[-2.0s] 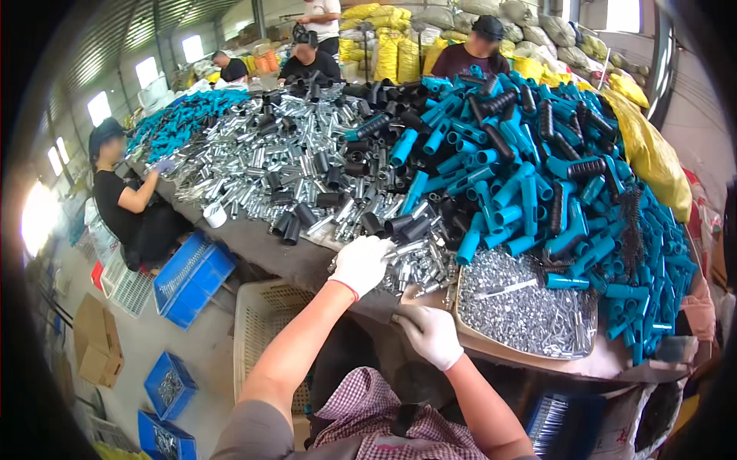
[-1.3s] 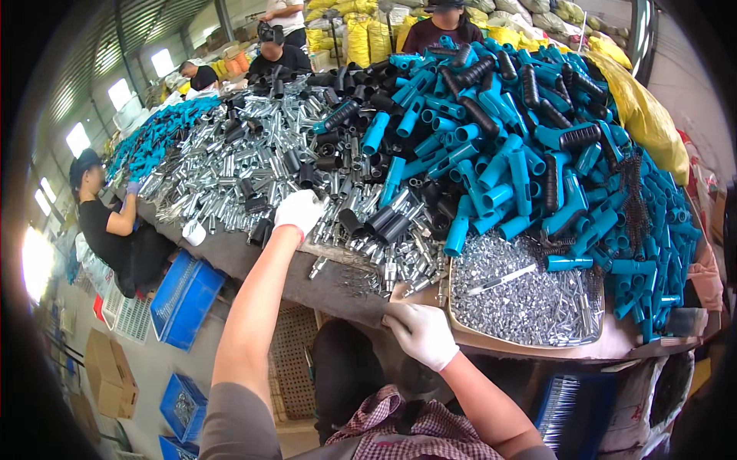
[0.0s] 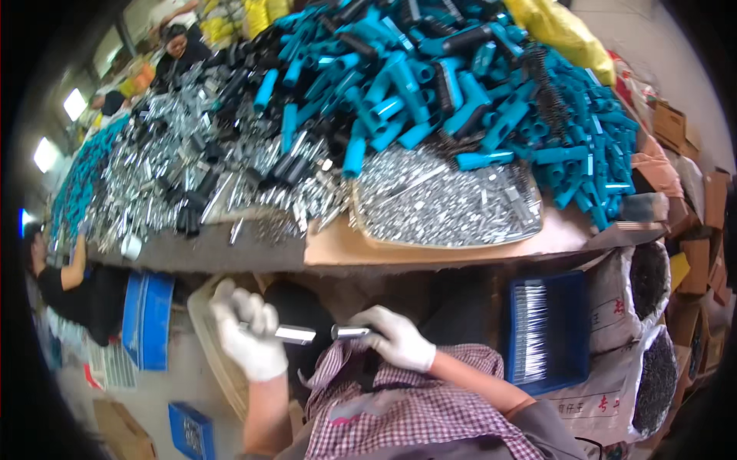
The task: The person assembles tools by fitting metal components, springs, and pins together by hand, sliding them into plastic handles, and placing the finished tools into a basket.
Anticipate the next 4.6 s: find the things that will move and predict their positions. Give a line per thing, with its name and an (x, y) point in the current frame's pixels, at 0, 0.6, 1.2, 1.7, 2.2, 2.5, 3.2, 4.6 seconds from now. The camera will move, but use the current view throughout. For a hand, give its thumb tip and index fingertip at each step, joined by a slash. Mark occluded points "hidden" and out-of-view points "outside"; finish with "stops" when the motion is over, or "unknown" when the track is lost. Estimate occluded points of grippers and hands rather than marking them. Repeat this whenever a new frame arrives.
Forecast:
slotted silver metal tube: (284, 333) (324, 334) (231, 258) (248, 233) (304, 307) (317, 303) (376, 316) (372, 332)
dark coil spring: hidden hidden (363, 333) (366, 322) (371, 325) (381, 319) (410, 314) (401, 318)
left hand: (217, 299)/(235, 281) (292, 318)/(330, 300) (250, 256)/(246, 249) (258, 244)/(258, 237) (278, 285)/(280, 256) (272, 294)/(270, 276) (352, 330)/(352, 307) (371, 347)/(365, 328)
right hand: (363, 340)/(353, 322) (359, 328)/(338, 332) (357, 311)/(340, 319) (366, 303)/(345, 303) (398, 318)/(384, 311) (405, 317)/(387, 311) (418, 317)/(399, 306) (528, 320)/(530, 318)

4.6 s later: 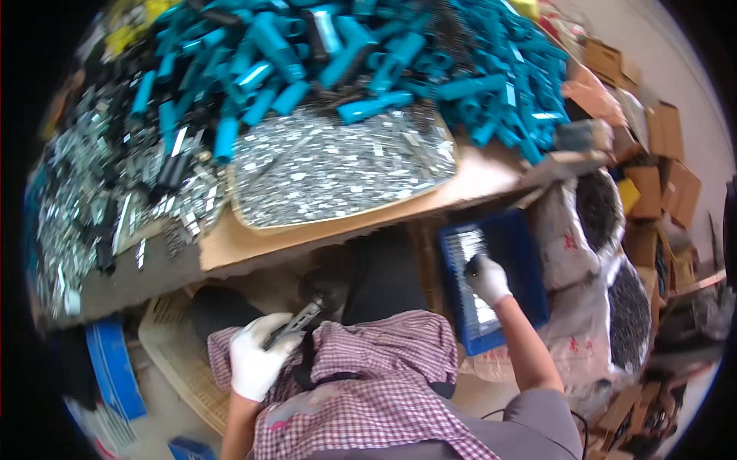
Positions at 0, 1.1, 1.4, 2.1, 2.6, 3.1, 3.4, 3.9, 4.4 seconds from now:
slotted silver metal tube: (295, 323) (256, 328) (261, 341) (278, 349) (285, 350) (288, 347) (291, 341) (277, 336) (273, 338)
dark coil spring: (321, 301) (270, 292) (283, 314) (311, 326) hidden hidden hidden hidden hidden
long thin metal rod: hidden (302, 321) (341, 283) (323, 318) (321, 322) hidden hidden hidden hidden
left hand: (298, 340)/(286, 321) (268, 344)/(250, 321) (274, 363)/(253, 337) (288, 363)/(275, 340) (293, 363)/(281, 340) (296, 360)/(284, 337) (300, 351)/(288, 332) (283, 351)/(269, 333) (281, 353)/(266, 333)
right hand: (470, 271)/(472, 269) (312, 326)/(308, 314) (365, 285)/(363, 274) (333, 323)/(329, 312) (323, 330)/(323, 318) (319, 308)/(292, 309) (313, 303)/(288, 307) (397, 108)/(388, 104) (392, 108)/(385, 92)

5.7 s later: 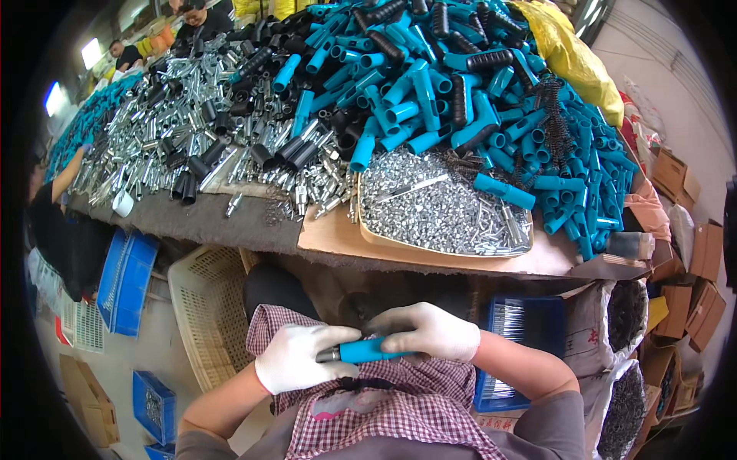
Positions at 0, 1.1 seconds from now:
teal plastic handle sleeve: (378, 348) (392, 355)
left hand: (354, 374)/(354, 333) (382, 371)/(389, 335)
right hand: (386, 347)/(373, 334) (399, 336)/(389, 321)

